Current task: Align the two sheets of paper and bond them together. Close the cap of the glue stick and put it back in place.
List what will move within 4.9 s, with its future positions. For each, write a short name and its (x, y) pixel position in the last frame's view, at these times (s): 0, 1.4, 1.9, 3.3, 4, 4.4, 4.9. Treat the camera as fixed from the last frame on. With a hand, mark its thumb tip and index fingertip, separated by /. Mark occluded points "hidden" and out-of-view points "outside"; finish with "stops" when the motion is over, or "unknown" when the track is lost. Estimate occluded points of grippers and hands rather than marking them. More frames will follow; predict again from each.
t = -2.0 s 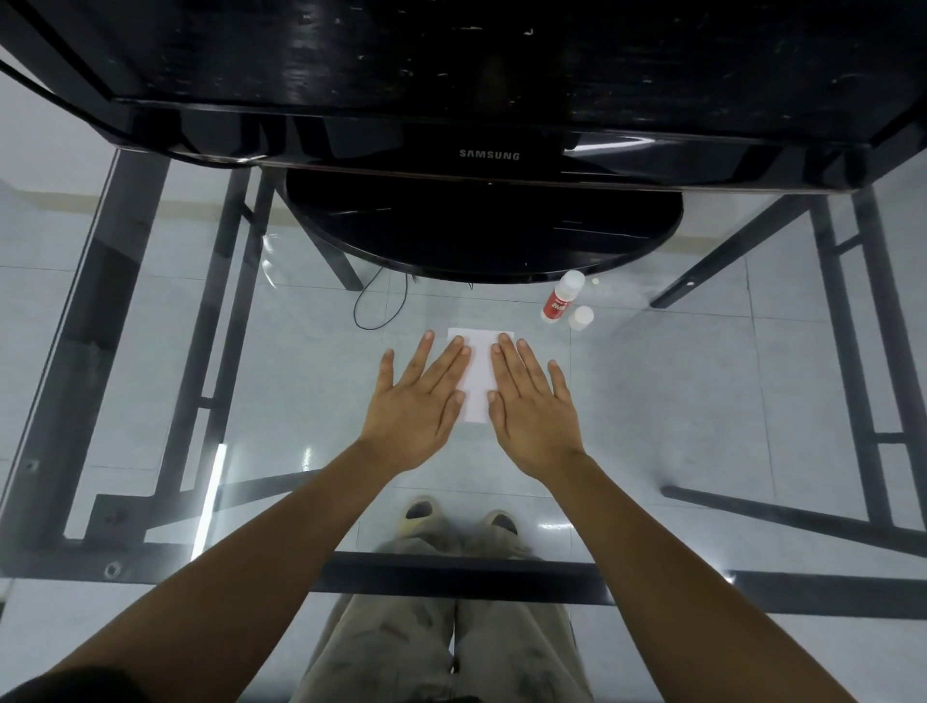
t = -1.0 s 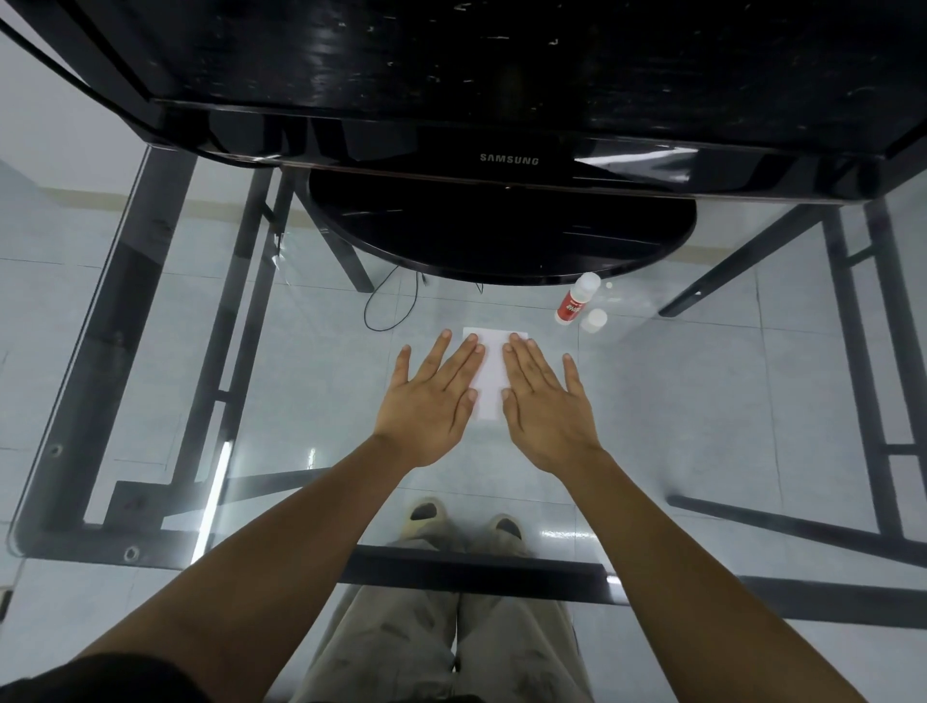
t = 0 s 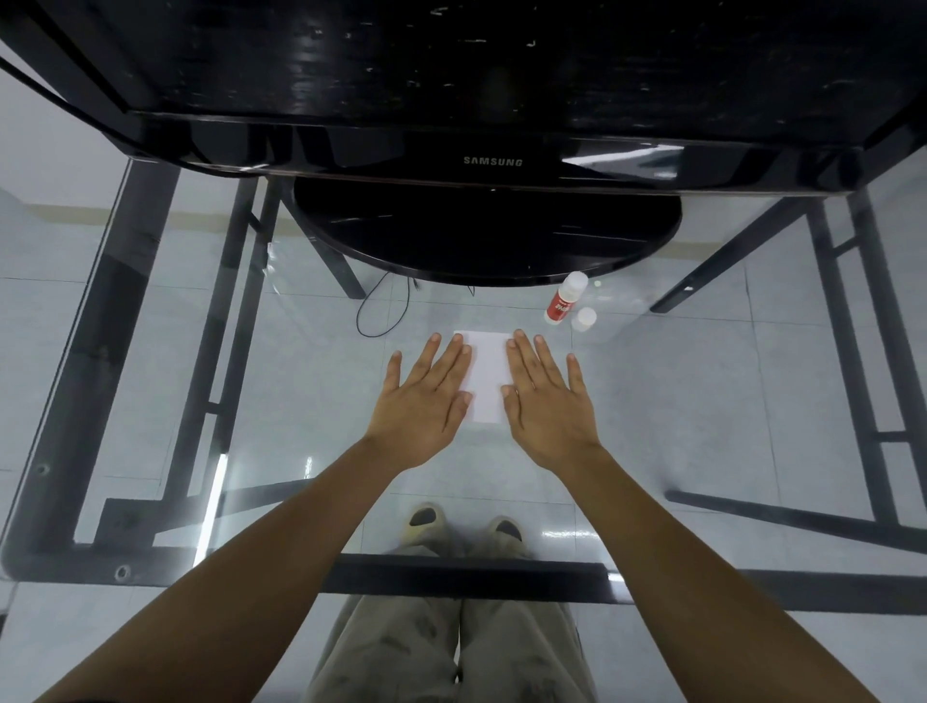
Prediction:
red and white glue stick: (565, 297) (559, 288) (550, 272) (562, 248) (558, 259) (556, 264) (569, 262)
left hand: (466, 391)/(462, 342) (555, 306)/(552, 295) (535, 285)/(542, 279) (486, 241)/(517, 287) (483, 259)/(519, 311) (479, 264)/(516, 314) (501, 280)/(521, 300)
right hand: (505, 384)/(515, 336) (587, 378)/(613, 340) (571, 254)/(539, 262) (599, 227)/(562, 255) (598, 234)/(565, 252) (599, 243)/(559, 261) (611, 238)/(573, 261)

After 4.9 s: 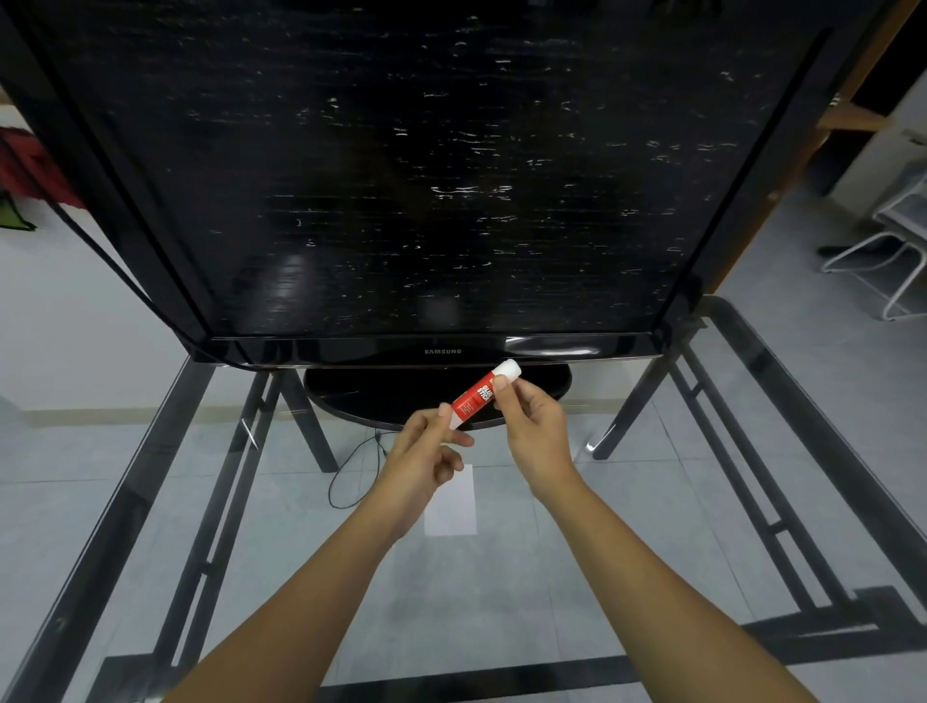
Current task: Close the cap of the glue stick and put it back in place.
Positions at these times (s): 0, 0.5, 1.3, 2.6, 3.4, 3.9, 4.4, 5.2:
red and white glue stick: (481, 394) (479, 392) (472, 392) (446, 383) (451, 400) (459, 402) (470, 398) (499, 442)
white glue stick cap: hidden hidden hidden (515, 445) (504, 375) (492, 377) (494, 372) (504, 426)
left hand: (448, 406)/(462, 419) (446, 402)/(464, 416) (441, 391)/(464, 436) (419, 390)/(434, 399) (423, 405)/(437, 409) (430, 407)/(441, 408) (447, 407)/(458, 406) (417, 470)/(400, 439)
right hand: (495, 380)/(482, 393) (492, 376)/(480, 392) (490, 376)/(477, 393) (516, 453)/(513, 429) (509, 385)/(509, 363) (500, 388)/(499, 363) (489, 389)/(493, 360) (502, 445)/(508, 417)

